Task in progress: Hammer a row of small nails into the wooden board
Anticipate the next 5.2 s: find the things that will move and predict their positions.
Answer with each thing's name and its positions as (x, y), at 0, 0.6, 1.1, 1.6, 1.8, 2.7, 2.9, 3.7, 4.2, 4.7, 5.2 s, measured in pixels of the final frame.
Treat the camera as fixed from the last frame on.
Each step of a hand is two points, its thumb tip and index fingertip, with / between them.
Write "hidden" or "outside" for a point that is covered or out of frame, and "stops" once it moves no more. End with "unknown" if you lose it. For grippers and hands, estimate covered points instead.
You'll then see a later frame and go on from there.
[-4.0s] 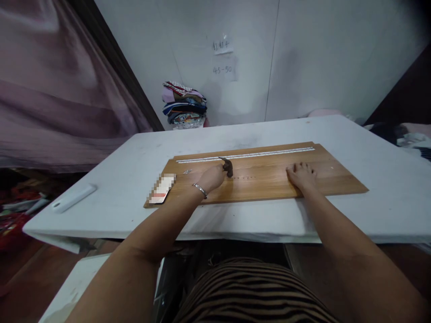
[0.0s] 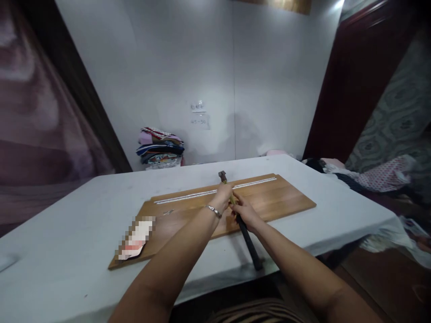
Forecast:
claw hammer with yellow and black handle: (238, 216) (233, 202) (235, 213) stops
left hand: (235, 185)/(230, 185) (184, 213)/(188, 216) (187, 219)/(189, 219) stops
right hand: (226, 205)/(228, 194) (228, 209)/(224, 199) (231, 218)/(226, 210) (232, 222)/(228, 215) stops

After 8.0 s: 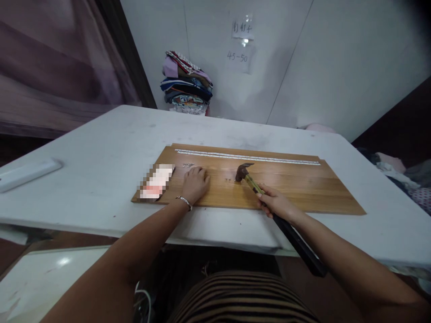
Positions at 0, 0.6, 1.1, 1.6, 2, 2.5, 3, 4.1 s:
left hand: (207, 176)/(207, 175) (207, 176)/(207, 176) (207, 176)/(207, 176) (207, 176)/(207, 176) (208, 178)/(210, 181) (184, 164)/(188, 165) unknown

